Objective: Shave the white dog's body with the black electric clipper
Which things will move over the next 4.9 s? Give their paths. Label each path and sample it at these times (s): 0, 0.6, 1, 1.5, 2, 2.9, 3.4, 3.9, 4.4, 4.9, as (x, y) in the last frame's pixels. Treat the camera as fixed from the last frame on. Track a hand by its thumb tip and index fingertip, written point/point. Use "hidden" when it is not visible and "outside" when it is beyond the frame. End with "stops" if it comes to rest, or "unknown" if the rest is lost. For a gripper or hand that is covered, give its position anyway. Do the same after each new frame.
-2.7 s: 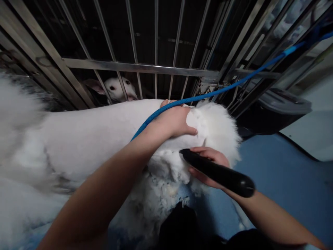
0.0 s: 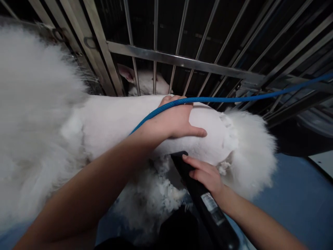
black electric clipper: (203, 200) (182, 188) (176, 193) (182, 187) (174, 186) (203, 208) (198, 198) (202, 182) (191, 195) (188, 188)
left hand: (207, 134)/(192, 114) (207, 133)/(192, 113) (208, 132)/(191, 113) (208, 130)/(190, 114) (209, 129)/(191, 113) (213, 147)/(220, 122) (218, 143)/(216, 121) (216, 141)/(216, 122) (217, 140)/(215, 120) (217, 140)/(214, 119)
right hand: (187, 179)/(181, 174) (180, 179)/(172, 174) (175, 179)/(167, 176) (181, 177)/(174, 172) (178, 174)/(171, 171) (194, 185)/(186, 185) (195, 176)/(190, 170) (192, 169)/(188, 163) (191, 173)/(183, 170) (185, 172)/(178, 169)

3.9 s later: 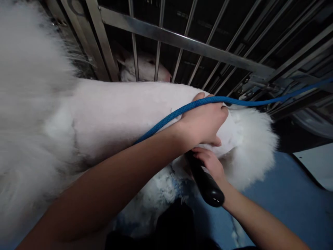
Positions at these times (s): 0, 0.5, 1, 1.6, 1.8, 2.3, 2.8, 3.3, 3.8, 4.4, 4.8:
black electric clipper: (204, 179) (194, 192) (190, 184) (177, 188) (172, 179) (195, 193) (236, 191) (223, 196) (217, 184) (234, 200) (210, 188)
left hand: (220, 138)/(221, 117) (223, 136)/(220, 116) (222, 136)/(219, 114) (223, 136)/(219, 115) (224, 136)/(220, 114) (224, 138)/(223, 116) (217, 147)/(233, 126) (212, 151)/(221, 128) (207, 143)/(216, 128) (207, 138)/(210, 131) (209, 138)/(208, 133)
right hand: (194, 166)/(190, 160) (193, 169)/(185, 166) (187, 169)/(179, 166) (178, 168)/(169, 164) (174, 167)/(167, 164) (191, 176)/(183, 170) (215, 177)/(219, 172) (201, 178)/(207, 170) (197, 176)/(201, 167) (196, 175)/(202, 168) (191, 173)/(193, 167)

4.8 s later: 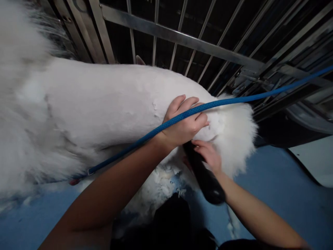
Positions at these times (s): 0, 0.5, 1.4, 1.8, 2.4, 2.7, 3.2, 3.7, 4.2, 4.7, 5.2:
black electric clipper: (203, 173) (189, 173) (202, 175) (196, 164) (184, 166) (204, 174) (224, 174) (200, 177) (206, 181) (199, 176) (182, 175)
left hand: (202, 126)/(202, 123) (206, 122)/(199, 121) (209, 118)/(205, 115) (209, 118)/(205, 116) (209, 118)/(206, 115) (211, 117)/(209, 113) (200, 133)/(210, 120) (201, 130)/(207, 121) (201, 130)/(206, 121) (203, 130)/(209, 120) (203, 130)/(209, 119)
right hand: (186, 161)/(189, 154) (182, 162)/(183, 154) (178, 159)/(185, 152) (177, 156)/(180, 150) (176, 156)/(174, 149) (180, 159)/(182, 151) (198, 166)/(205, 159) (190, 166)/(192, 159) (186, 166)/(189, 160) (181, 165)/(184, 158) (178, 164)/(175, 156)

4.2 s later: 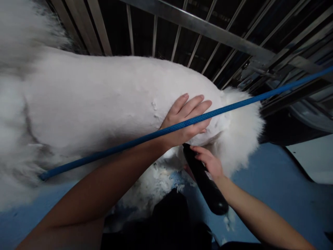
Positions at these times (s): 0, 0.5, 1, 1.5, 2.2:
black electric clipper: (205, 179) (197, 174) (180, 172) (185, 174) (178, 169)
right hand: (184, 164)/(188, 157) (179, 162)/(182, 155) (176, 161)/(173, 153) (175, 163)/(177, 153) (172, 160)/(170, 151)

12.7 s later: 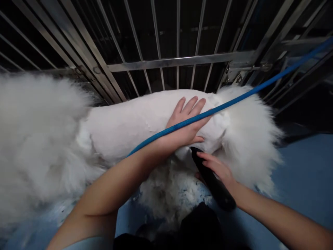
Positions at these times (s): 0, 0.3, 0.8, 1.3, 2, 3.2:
black electric clipper: (212, 178) (191, 172) (176, 172) (167, 169) (166, 162) (168, 160)
right hand: (197, 171)/(198, 162) (188, 170)/(183, 163) (177, 161)/(171, 159) (171, 162)/(166, 160) (170, 158)/(166, 154) (171, 158)/(168, 154)

